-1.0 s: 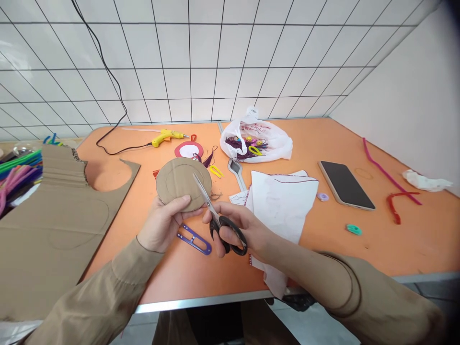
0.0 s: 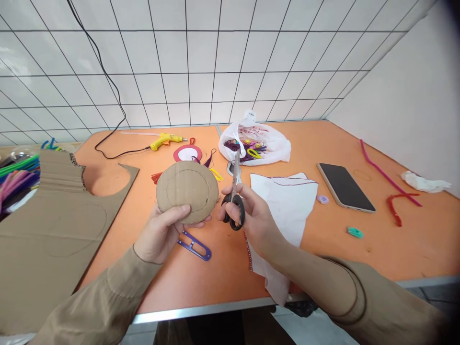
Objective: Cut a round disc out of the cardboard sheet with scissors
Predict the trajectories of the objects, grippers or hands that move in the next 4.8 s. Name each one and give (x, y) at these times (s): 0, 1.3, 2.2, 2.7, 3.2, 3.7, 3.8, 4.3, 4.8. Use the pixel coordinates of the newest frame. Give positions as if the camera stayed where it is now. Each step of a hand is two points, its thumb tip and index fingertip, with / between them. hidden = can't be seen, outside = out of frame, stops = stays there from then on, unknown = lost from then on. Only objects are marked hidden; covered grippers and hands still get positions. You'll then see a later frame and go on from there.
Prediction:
brown cardboard disc: (187, 191) (195, 207) (175, 187) (167, 183) (164, 180) (167, 182) stops
black-handled scissors: (234, 190) (229, 199) (223, 214) (217, 218) (216, 218) (216, 218) (216, 219) (214, 219) (212, 221)
left hand: (195, 204)/(194, 180) (189, 198)/(202, 194) (177, 188)/(175, 176) (168, 182)/(162, 166) (167, 183)/(161, 167) (170, 183)/(162, 166) (170, 183)/(162, 166) (172, 183)/(165, 168) (170, 184)/(166, 173)
right hand: (222, 202)/(225, 194) (216, 214)/(217, 199) (222, 231)/(213, 221) (220, 230)/(210, 226) (219, 230)/(207, 230) (220, 228)/(207, 228) (219, 228)/(207, 228) (215, 231)/(206, 228) (212, 233)/(205, 228)

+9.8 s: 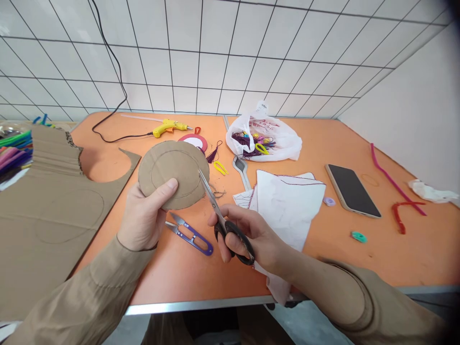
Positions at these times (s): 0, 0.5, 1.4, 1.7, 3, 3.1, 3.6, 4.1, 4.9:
right hand: (223, 236)/(212, 226) (221, 235)/(213, 228) (230, 234)/(214, 228) (221, 236)/(212, 226) (214, 238)/(213, 227) (217, 238)/(212, 227) (229, 234)/(215, 225) stops

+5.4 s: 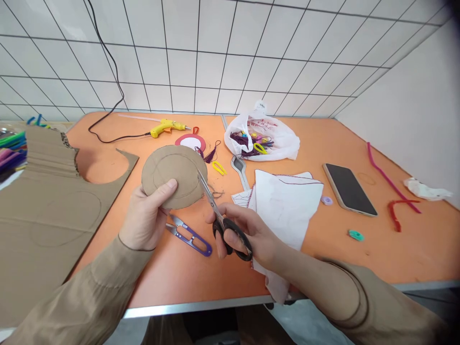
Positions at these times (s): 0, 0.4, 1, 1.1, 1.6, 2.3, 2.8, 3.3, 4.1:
brown cardboard disc: (175, 176) (175, 178) (175, 178) (174, 178) (175, 178) (170, 175) (171, 176) (177, 180) (200, 203)
black-handled scissors: (219, 218) (220, 218) (220, 218) (220, 218) (220, 217) (220, 221) (219, 219) (233, 199) (237, 196)
left hand: (178, 178)/(175, 169) (180, 179)/(177, 170) (179, 179)/(176, 171) (179, 179)/(175, 170) (179, 179)/(176, 171) (174, 176)/(171, 166) (175, 177)/(173, 169) (181, 180)/(177, 167) (206, 207)/(207, 196)
right hand: (215, 236)/(210, 224) (214, 238)/(211, 223) (215, 235)/(212, 226) (217, 233)/(212, 225) (213, 235)/(213, 225) (224, 239)/(210, 229) (223, 237)/(210, 227) (229, 213)/(221, 202) (223, 213)/(228, 201)

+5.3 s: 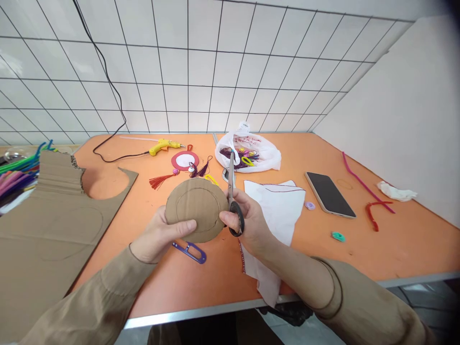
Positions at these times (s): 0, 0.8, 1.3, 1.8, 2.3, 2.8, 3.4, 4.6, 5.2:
brown cardboard disc: (197, 209) (199, 205) (178, 191) (169, 185) (170, 187) (171, 187) (168, 186) (174, 190) (175, 191)
black-handled scissors: (232, 198) (231, 198) (230, 196) (217, 226) (214, 225) (214, 225) (210, 228) stops
left hand: (202, 220)/(206, 202) (203, 219)/(203, 219) (187, 197)/(187, 195) (180, 191)/(179, 183) (181, 194)/(182, 188) (181, 194)/(183, 187) (178, 193)/(176, 181) (180, 193)/(185, 189) (181, 196)/(188, 189)
right hand: (217, 216)/(221, 203) (218, 207)/(220, 200) (219, 207)/(220, 200) (222, 235)/(208, 243) (219, 234)/(207, 242) (218, 237)/(206, 240) (214, 239)/(204, 244) (209, 239)/(202, 235) (210, 238)/(204, 236)

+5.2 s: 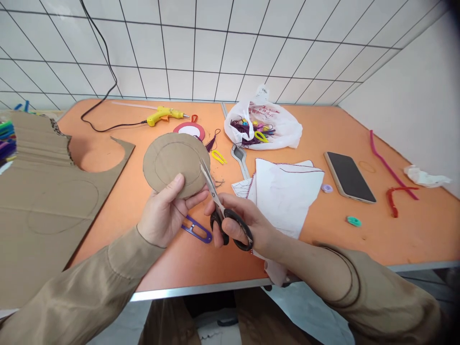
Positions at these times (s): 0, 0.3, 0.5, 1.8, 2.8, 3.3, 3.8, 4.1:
left hand: (184, 171)/(192, 163) (184, 171)/(191, 162) (183, 171)/(191, 163) (182, 171)/(185, 155) (185, 173)/(189, 159) (186, 174)/(192, 166) stops

